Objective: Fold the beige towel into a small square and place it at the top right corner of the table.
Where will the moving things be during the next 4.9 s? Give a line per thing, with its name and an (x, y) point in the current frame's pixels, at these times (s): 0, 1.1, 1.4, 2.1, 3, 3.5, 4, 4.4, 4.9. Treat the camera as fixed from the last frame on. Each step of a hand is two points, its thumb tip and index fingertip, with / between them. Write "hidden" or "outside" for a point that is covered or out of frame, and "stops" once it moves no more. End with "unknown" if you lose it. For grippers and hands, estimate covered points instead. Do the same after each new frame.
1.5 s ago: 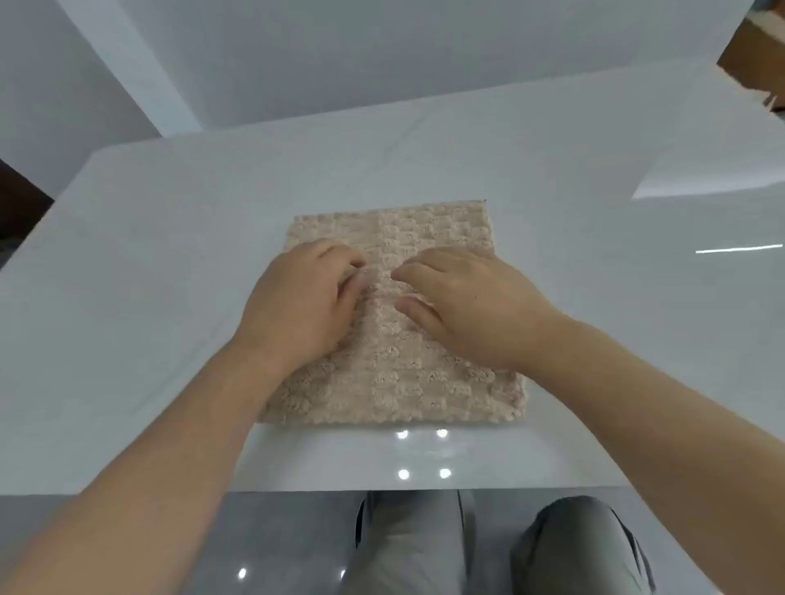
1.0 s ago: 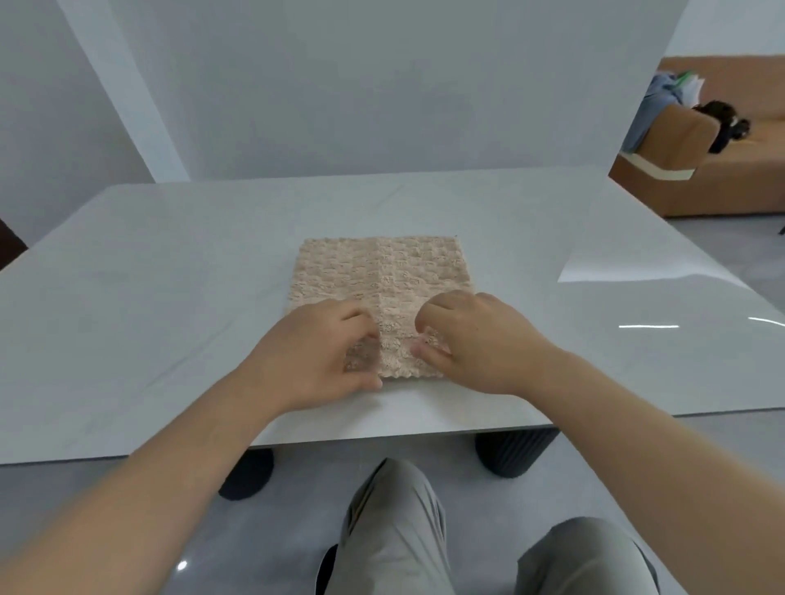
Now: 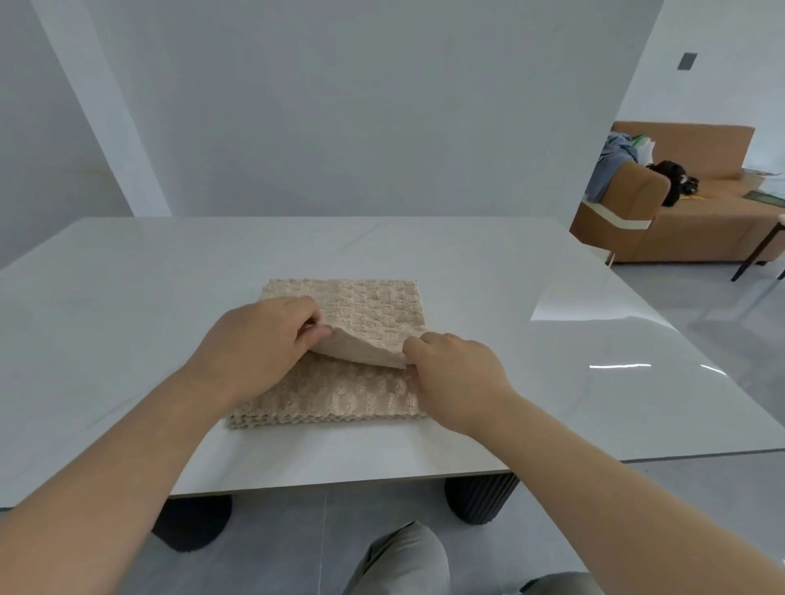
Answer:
beige textured towel: (358, 325) (412, 237) (457, 233) (545, 247) (517, 306) (509, 321) (521, 327) (527, 345) (512, 339)
left hand: (326, 323)/(315, 330) (376, 181)/(377, 188) (436, 173)/(437, 178) (536, 180)/(529, 180) (469, 309)/(481, 312) (457, 327)/(455, 327) (471, 343)/(458, 332) (487, 329)/(480, 324) (472, 306)/(466, 301)
right hand: (418, 367)/(419, 365) (475, 193)/(465, 192) (521, 179)/(509, 184) (585, 219)/(600, 213) (561, 335)/(550, 327) (560, 366)/(562, 361) (620, 356)/(604, 357) (633, 353)/(643, 352) (598, 309)/(583, 312)

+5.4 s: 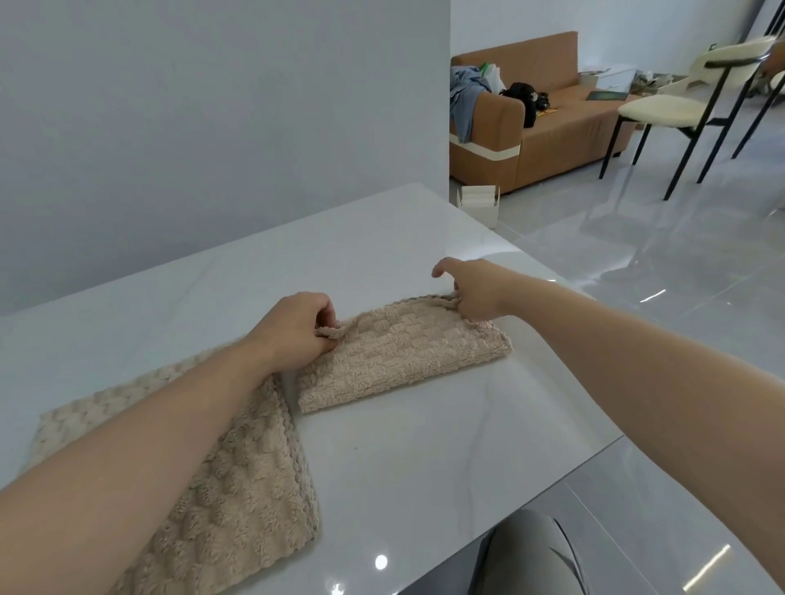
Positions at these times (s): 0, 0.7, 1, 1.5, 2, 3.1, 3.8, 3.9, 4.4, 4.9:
beige textured towel: (401, 350) (397, 343) (389, 342) (387, 339) (377, 271) (419, 324) (411, 328) (411, 328) (411, 328) (420, 328)
left hand: (335, 341)/(330, 327) (316, 333)/(304, 317) (294, 331)/(292, 323) (289, 317)/(284, 320) (286, 276)/(283, 278) (382, 318)/(378, 312) (387, 316)/(369, 294) (381, 316)/(362, 295) (366, 319)/(331, 298) (451, 354)/(398, 300)
right hand: (473, 303)/(441, 280) (482, 296)/(481, 287) (472, 294)/(479, 290) (472, 288)/(478, 288) (473, 234)/(471, 234) (470, 291)/(459, 293) (422, 299)/(429, 277) (432, 294)/(441, 272) (453, 287)/(471, 265) (457, 282)/(476, 292)

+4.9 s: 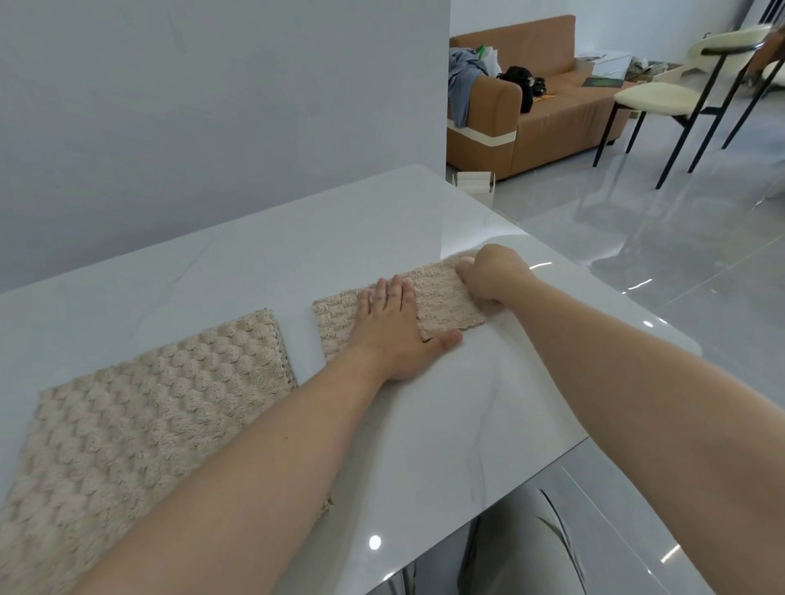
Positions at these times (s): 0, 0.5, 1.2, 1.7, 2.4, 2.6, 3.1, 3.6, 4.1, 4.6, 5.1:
beige textured towel: (427, 307) (443, 313) (474, 368) (444, 385) (441, 380) (443, 382) (442, 385) (444, 385) (393, 307) (350, 338) (348, 369)
left hand: (459, 331)/(404, 279) (519, 355)/(440, 299) (544, 418)/(463, 327) (392, 319)/(388, 345) (384, 350)/(387, 348) (406, 335)/(394, 354) (401, 354)/(393, 351) (399, 372)/(373, 376) (354, 271)/(368, 228) (331, 267)/(348, 224) (332, 291)/(342, 252)
right hand: (462, 261)/(480, 271) (431, 241)/(446, 224) (469, 308)/(465, 276) (427, 377)/(409, 334) (426, 426)/(426, 397) (437, 435)/(422, 429) (438, 446)/(416, 435) (406, 462)/(415, 448) (426, 322)/(435, 298) (366, 376)/(405, 373) (369, 349)/(449, 378)

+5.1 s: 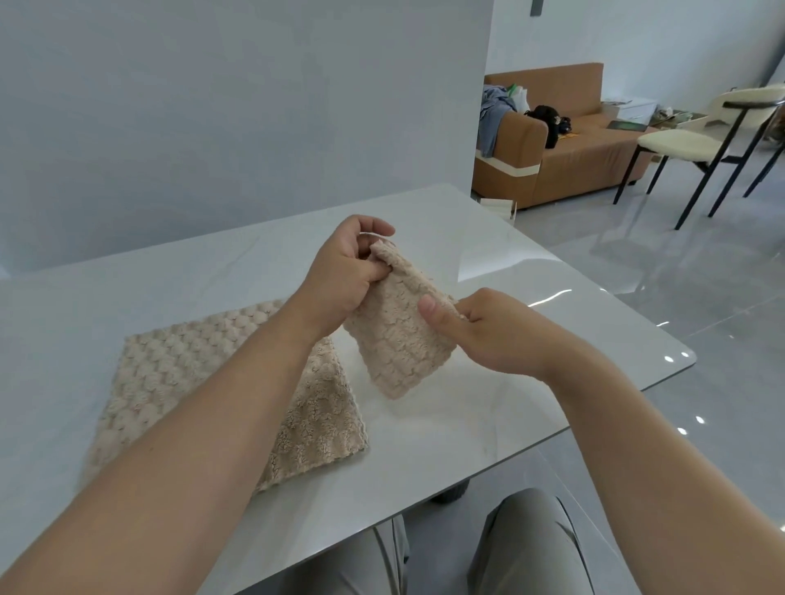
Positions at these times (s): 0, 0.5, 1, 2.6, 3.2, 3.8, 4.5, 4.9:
beige textured towel: (396, 323) (387, 329) (411, 301) (396, 249) (389, 256) (412, 263) (424, 284) (431, 297)
left hand: (381, 269)/(394, 238) (389, 252)/(393, 264) (390, 257)/(388, 229) (361, 209)/(373, 223) (352, 217)/(353, 220) (407, 194)/(402, 198) (397, 225)/(390, 233) (410, 238)/(404, 244)
right hand: (416, 305)/(473, 345) (421, 300)/(475, 333) (451, 254)/(459, 274) (407, 281)/(422, 270) (428, 302)/(437, 276) (475, 260)/(417, 289) (477, 247)/(462, 287) (490, 245)/(456, 268)

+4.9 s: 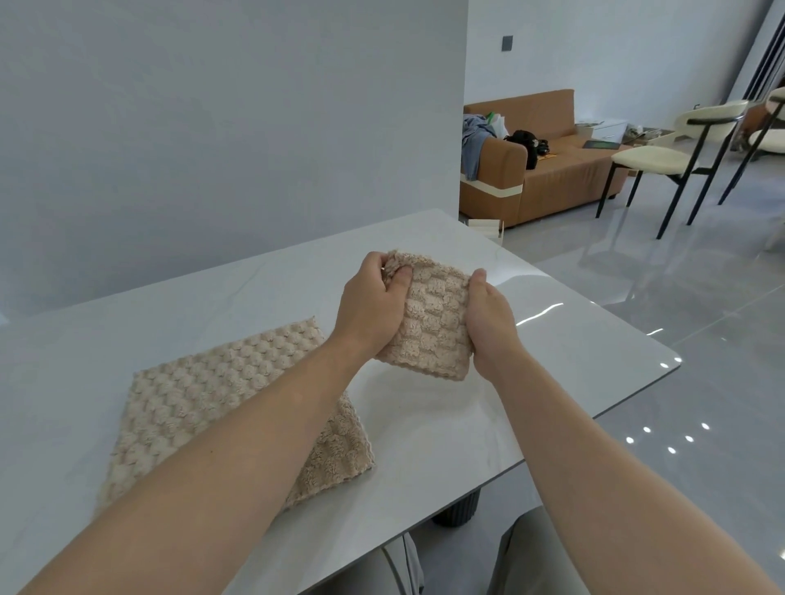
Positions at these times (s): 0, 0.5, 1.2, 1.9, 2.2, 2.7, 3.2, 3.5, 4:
beige textured towel: (429, 317) (433, 327) (432, 319) (433, 283) (420, 261) (413, 246) stops
left hand: (406, 262)/(401, 269) (386, 277)/(393, 300) (389, 281)/(408, 318) (401, 251)/(396, 271) (388, 243)/(388, 258) (386, 237)/(389, 240) (390, 235)/(382, 216) (419, 239)/(413, 232) (412, 244)/(391, 234)
right hand: (481, 265)/(451, 288) (475, 274)/(467, 296) (456, 273)/(460, 296) (461, 248)/(463, 265) (436, 232)/(443, 244) (430, 233)/(428, 226) (421, 222)/(438, 211) (424, 217)/(430, 212) (429, 232)/(417, 227)

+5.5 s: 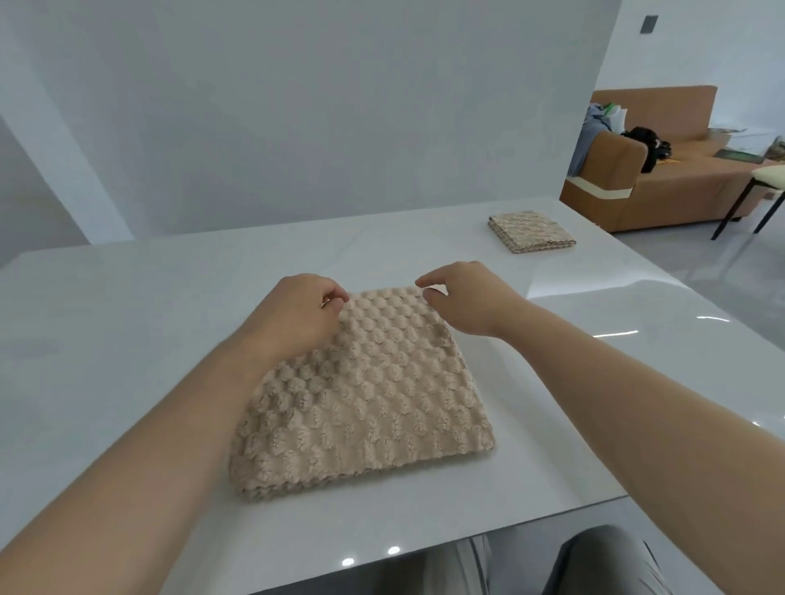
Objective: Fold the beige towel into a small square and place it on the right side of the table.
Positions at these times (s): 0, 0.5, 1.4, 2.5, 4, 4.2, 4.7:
beige textured towel: (364, 378) (364, 378) (367, 387) (353, 369) (350, 312) stops
left hand: (336, 295)/(347, 297) (300, 305)/(313, 300) (275, 314)/(285, 319) (326, 265)/(309, 263) (338, 206)/(339, 204) (336, 203)/(340, 201) (336, 194)/(337, 189)
right hand: (432, 284)/(418, 278) (415, 293)/(408, 285) (423, 293)/(428, 306) (402, 259)/(395, 246) (352, 208)/(359, 219) (350, 206)/(362, 215) (343, 210)/(363, 215)

